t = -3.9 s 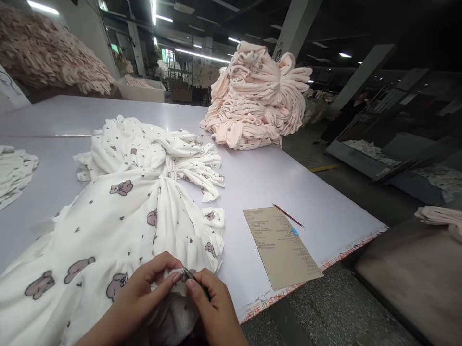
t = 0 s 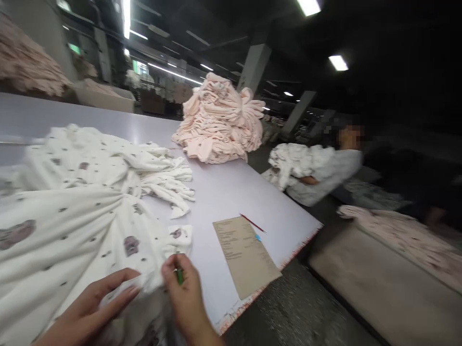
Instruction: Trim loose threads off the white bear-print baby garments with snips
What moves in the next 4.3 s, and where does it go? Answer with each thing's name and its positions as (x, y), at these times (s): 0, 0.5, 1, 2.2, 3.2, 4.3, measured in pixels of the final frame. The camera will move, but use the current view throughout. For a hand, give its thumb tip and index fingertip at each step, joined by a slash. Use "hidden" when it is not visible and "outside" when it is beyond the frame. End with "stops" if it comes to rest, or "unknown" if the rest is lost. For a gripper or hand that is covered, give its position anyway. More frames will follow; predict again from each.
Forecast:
green thread snips: (179, 273) (173, 293) (166, 316) (172, 327) (202, 283) (134, 294)
tied bundle of white bear-print garments: (101, 226) (101, 227) (101, 228) (82, 238) (99, 230) (77, 242)

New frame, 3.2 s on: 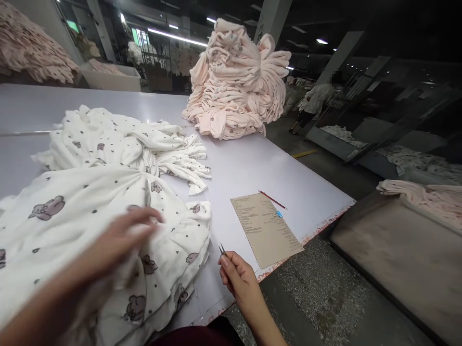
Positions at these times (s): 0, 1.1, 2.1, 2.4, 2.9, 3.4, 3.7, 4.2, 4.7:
green thread snips: (224, 256) (162, 260) (175, 243) (171, 240) (171, 255) (176, 255) (176, 255) (200, 249) (151, 252)
tied bundle of white bear-print garments: (119, 207) (105, 216) (94, 212) (95, 212) (98, 211) (96, 210) (96, 210) (90, 223) (85, 232)
left hand: (185, 234)/(182, 223) (106, 271)/(85, 276) (145, 230)/(138, 249) (152, 239)/(156, 246) (154, 241)/(155, 247) (153, 246)/(157, 250) (154, 246)/(158, 251) unknown
right hand: (223, 255)/(223, 269) (155, 271)/(154, 251) (162, 244)/(164, 234) (161, 237)/(161, 244) (161, 256)/(162, 258) (166, 254)/(165, 263) (168, 253)/(166, 266) (195, 249)/(197, 262) (143, 254)/(146, 244)

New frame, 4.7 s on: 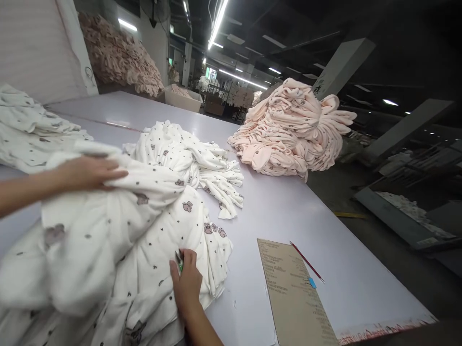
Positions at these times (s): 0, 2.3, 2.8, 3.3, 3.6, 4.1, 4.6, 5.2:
green thread snips: (180, 262) hidden hidden (250, 318) (236, 321) (231, 314) (226, 307) (218, 314)
tied bundle of white bear-print garments: (144, 221) (157, 196) (158, 205) (166, 211) (176, 214) (180, 213) (184, 212) (175, 211)
left hand: (118, 170)/(121, 171) (142, 219)/(146, 199) (161, 262)/(171, 244) (210, 308)/(219, 277) (206, 276)/(200, 282) unknown

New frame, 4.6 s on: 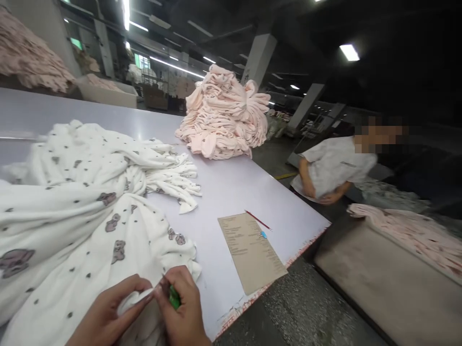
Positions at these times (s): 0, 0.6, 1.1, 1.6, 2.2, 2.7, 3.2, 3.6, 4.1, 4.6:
green thread snips: (173, 294) (167, 305) (161, 304) (161, 299) (168, 319) (191, 299) (206, 281) (216, 279) (172, 281) (181, 269)
tied bundle of white bear-print garments: (101, 221) (87, 225) (87, 225) (86, 226) (87, 224) (95, 222) (101, 220) (110, 215) (100, 218) (99, 218)
left hand: (147, 297)/(146, 296) (146, 276)/(145, 281) (143, 277)/(146, 283) (148, 288)/(147, 297) (112, 320)/(142, 304) unknown
right hand: (156, 291)/(156, 294) (155, 305)/(156, 303) (151, 302)/(149, 306) (153, 296)/(150, 307) (155, 315)/(160, 336) (181, 297)/(184, 313) (200, 278)/(199, 293) (211, 278)/(207, 287) (157, 280)/(157, 287) (162, 269)/(162, 259)

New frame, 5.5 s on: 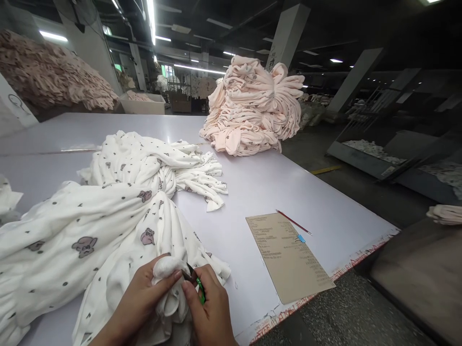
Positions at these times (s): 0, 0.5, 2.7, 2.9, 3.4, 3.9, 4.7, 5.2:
green thread snips: (197, 284) (199, 279) (237, 291) (226, 290) (203, 303) (185, 274) (186, 269) (190, 278)
tied bundle of white bear-print garments: (137, 216) (139, 216) (137, 220) (135, 220) (135, 223) (129, 223) stops
left hand: (184, 268)/(181, 273) (183, 266)/(179, 273) (141, 246)/(142, 232) (212, 293)/(213, 274) (161, 283)/(155, 287) (160, 281)/(156, 290) (161, 276)/(161, 290) (157, 262)/(155, 276)
right hand: (187, 283)/(186, 287) (195, 279)/(191, 295) (236, 280)/(232, 299) (226, 282)/(221, 300) (176, 318)/(192, 280) (170, 275)/(169, 271) (178, 267)/(176, 279) (185, 277)/(179, 260)

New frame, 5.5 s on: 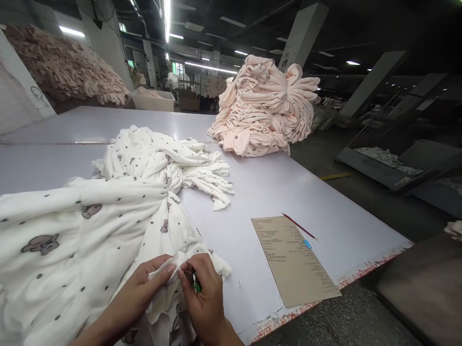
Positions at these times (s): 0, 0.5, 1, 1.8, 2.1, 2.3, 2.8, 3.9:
green thread snips: (193, 280) (200, 290) (193, 286) (236, 295) (245, 299) (239, 302) (238, 293) (211, 296)
left hand: (181, 264)/(183, 273) (180, 263)/(180, 276) (180, 266)/(181, 272) (148, 265)/(151, 266) unknown
right hand: (184, 275)/(182, 275) (189, 287)/(186, 293) (184, 280)/(186, 293) (233, 268)/(226, 286) (242, 271)/(235, 289) (236, 275)/(228, 293) (236, 274)/(229, 292) (200, 284)/(200, 302)

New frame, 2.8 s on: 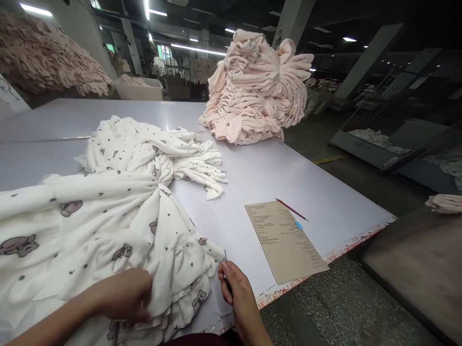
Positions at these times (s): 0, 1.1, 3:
green thread snips: (227, 277) (199, 282) (169, 265)
left hand: (148, 310)/(142, 320) (150, 262)/(151, 261) (105, 239)/(108, 217)
right hand: (224, 259)/(219, 276) (188, 272)/(188, 288) (161, 275)/(166, 260)

